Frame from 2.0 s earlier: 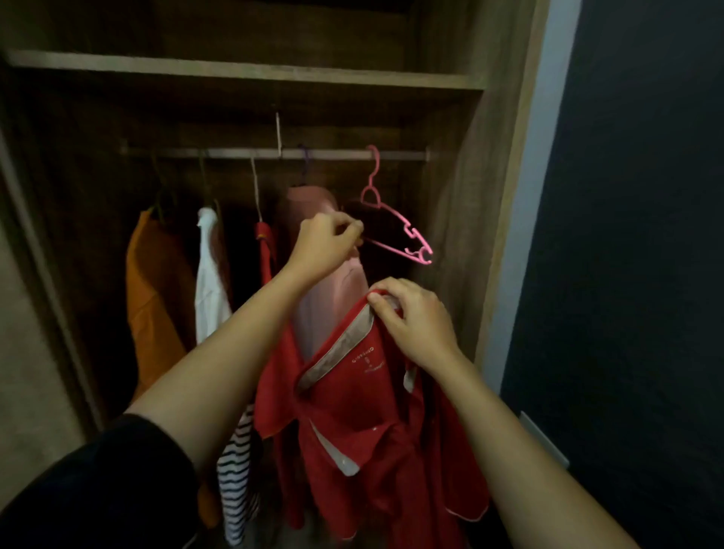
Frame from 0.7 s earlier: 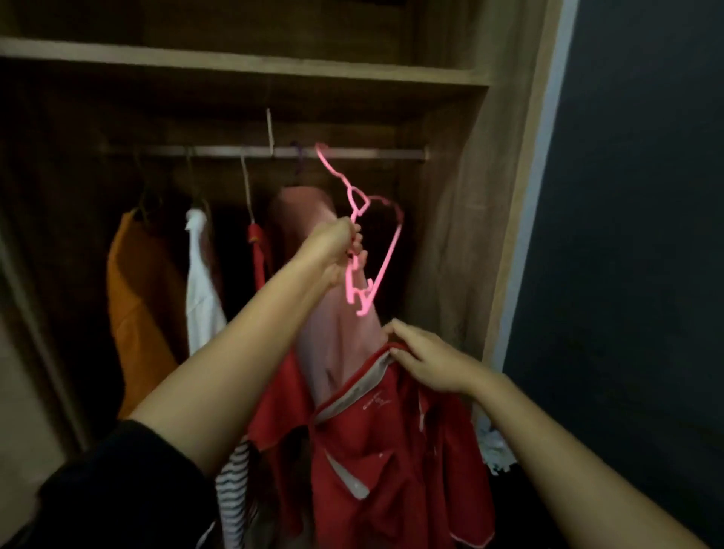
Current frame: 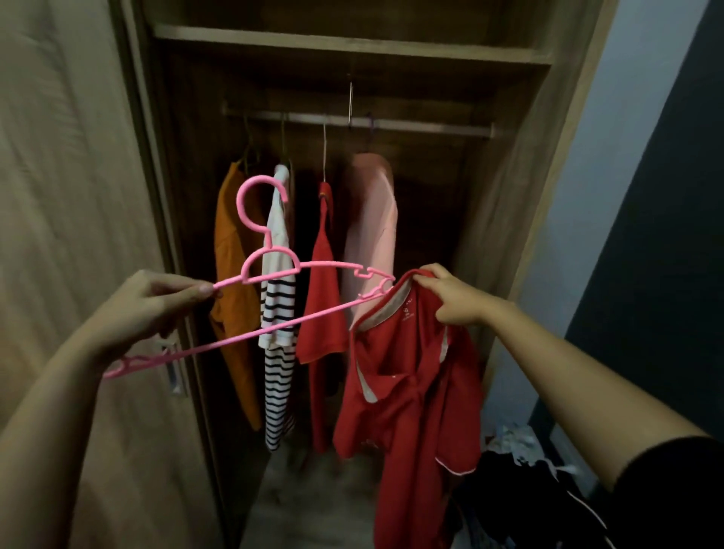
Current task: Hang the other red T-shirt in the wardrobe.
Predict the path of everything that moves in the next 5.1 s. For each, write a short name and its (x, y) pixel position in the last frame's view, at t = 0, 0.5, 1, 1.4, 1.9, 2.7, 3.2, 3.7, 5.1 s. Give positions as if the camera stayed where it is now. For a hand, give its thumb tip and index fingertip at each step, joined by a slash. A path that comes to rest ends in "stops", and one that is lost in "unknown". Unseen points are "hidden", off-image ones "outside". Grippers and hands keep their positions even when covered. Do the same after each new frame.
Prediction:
red polo shirt: (409, 396) (398, 385) (370, 389) (385, 368) (337, 389) (290, 364) (287, 373) (296, 366) (346, 385)
pink plastic hanger: (269, 289) (294, 293) (324, 267) (336, 246) (338, 272) (313, 233) (308, 235) (316, 226) (410, 229)
left hand: (222, 278)/(227, 291) (249, 289)/(254, 300) (265, 269)/(271, 266) (305, 364)/(315, 336) (243, 290)/(251, 273) (238, 235)/(233, 237) (246, 242)/(241, 237) (223, 271)/(233, 240) (357, 314)/(331, 314)
right hand: (443, 311)/(412, 279) (406, 301)/(370, 262) (338, 238)/(349, 230) (354, 212)/(359, 211) (355, 255)/(351, 234) (391, 241)/(382, 231) (404, 241)/(389, 231) (395, 230)/(394, 229) (353, 216)/(378, 231)

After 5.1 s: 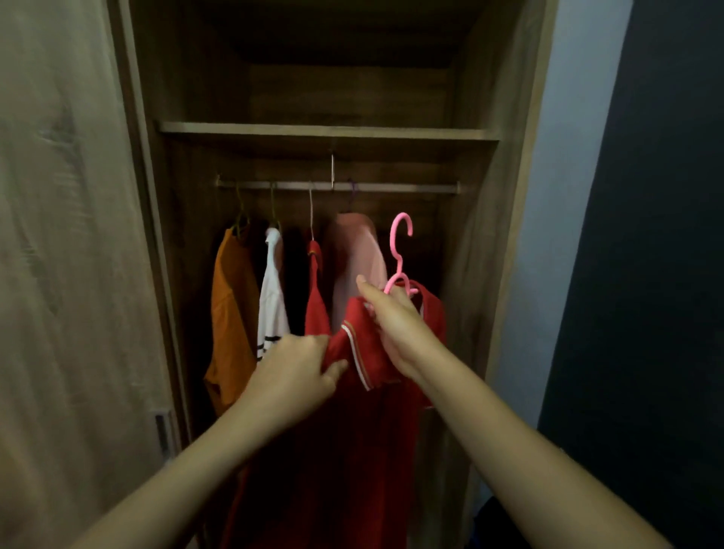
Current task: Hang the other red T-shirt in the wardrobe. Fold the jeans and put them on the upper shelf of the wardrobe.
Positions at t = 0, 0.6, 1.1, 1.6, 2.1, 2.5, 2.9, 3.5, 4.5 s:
red polo shirt: (356, 436) (444, 377) (429, 318) (426, 304) (419, 313) (426, 307) hidden hidden hidden
pink plastic hanger: (399, 283) (432, 275) (417, 227) (409, 211) (404, 222) (404, 222) hidden hidden hidden
left hand: (361, 365)/(336, 367) (400, 266)/(389, 245) (374, 287)/(373, 275) unknown
right hand: (350, 277)/(370, 286) (431, 304)/(429, 280) (433, 239)/(430, 219) (422, 222)/(420, 222) (415, 248)/(416, 231) (334, 397)/(331, 384) outside outside outside

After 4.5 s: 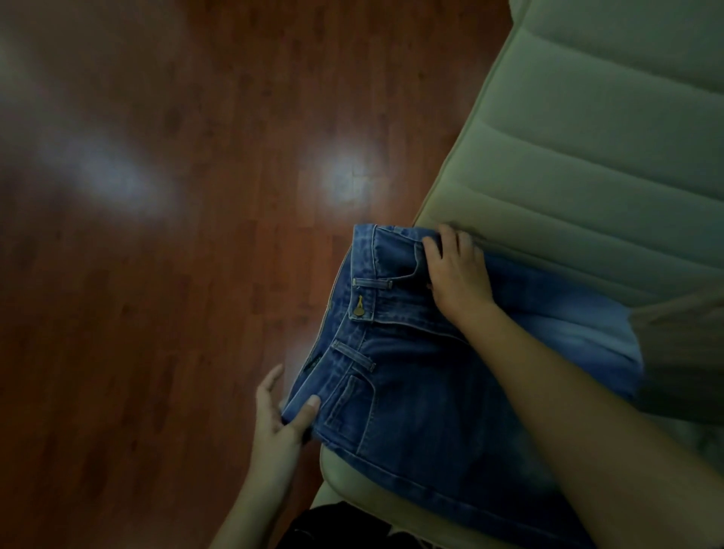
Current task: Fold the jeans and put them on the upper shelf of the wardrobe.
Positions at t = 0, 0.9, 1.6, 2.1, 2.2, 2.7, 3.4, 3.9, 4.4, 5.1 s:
blue jeans: (452, 379) (668, 381) hidden hidden hidden hidden hidden hidden hidden hidden
left hand: (317, 396)/(297, 369) outside/(723, 445) unknown
right hand: (436, 286)/(429, 235) outside unknown

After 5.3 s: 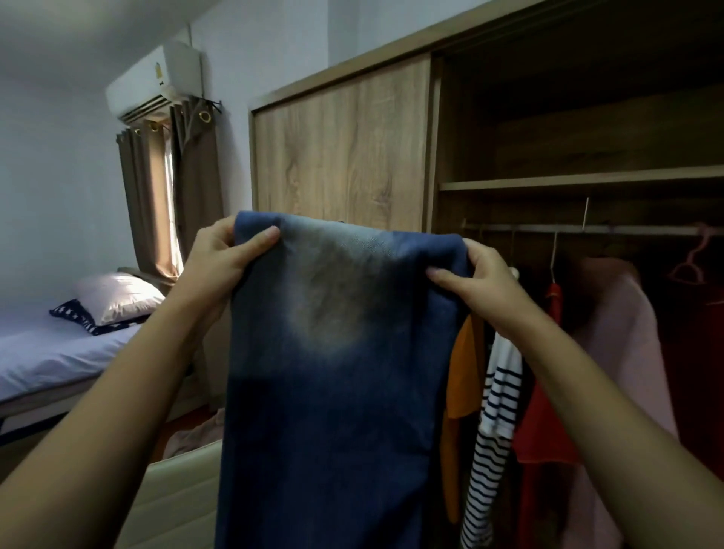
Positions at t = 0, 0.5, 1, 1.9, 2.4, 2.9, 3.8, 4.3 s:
blue jeans: (339, 379) (347, 381) (358, 384) (345, 414) (353, 365) (346, 369) (307, 376) (335, 391)
left hand: (272, 224)/(276, 218) (280, 259)/(268, 216) (291, 270)/(288, 263) (281, 328)/(278, 283) (275, 296)/(268, 229) (274, 266)/(253, 251) (229, 203)/(220, 207) (239, 360)/(252, 332)
right hand: (431, 265)/(430, 241) (439, 286)/(423, 226) (411, 331)/(393, 330) (410, 335)/(393, 318) (436, 305)/(429, 242) (439, 325)/(458, 240) (400, 253)/(396, 263) (392, 220)/(396, 221)

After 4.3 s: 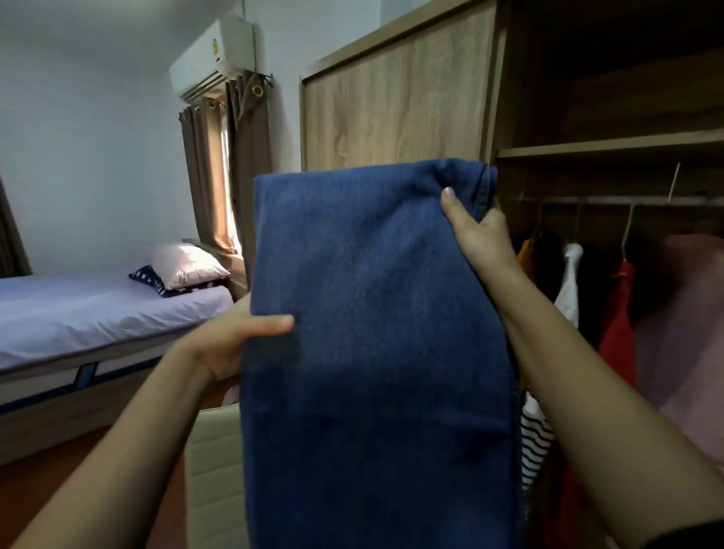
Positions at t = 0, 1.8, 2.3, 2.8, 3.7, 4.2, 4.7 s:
blue jeans: (379, 357) (351, 309) (351, 316) (361, 336) (405, 318) (565, 273) outside
left hand: (291, 318)/(302, 296) (291, 253)/(260, 246) (270, 228)/(282, 246) (280, 230)/(293, 248) (349, 345)/(345, 322) (482, 255)/(482, 244) (638, 79)/(637, 87)
right hand: (445, 187)/(449, 189) (444, 259)/(442, 275) (417, 312)/(435, 281) (435, 356)/(427, 318) (477, 302)/(483, 274) (671, 295)/outside outside

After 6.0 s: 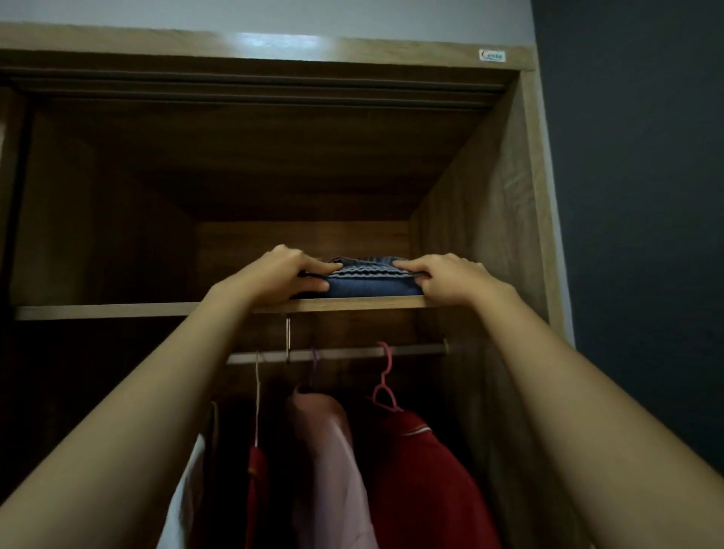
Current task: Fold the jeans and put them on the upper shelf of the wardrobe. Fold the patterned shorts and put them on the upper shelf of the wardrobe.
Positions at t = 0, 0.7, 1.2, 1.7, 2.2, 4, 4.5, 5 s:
left hand: (326, 283)/(340, 261) (335, 274)/(328, 250) outside unknown
right hand: (418, 274)/(393, 257) (427, 277)/(420, 257) outside unknown

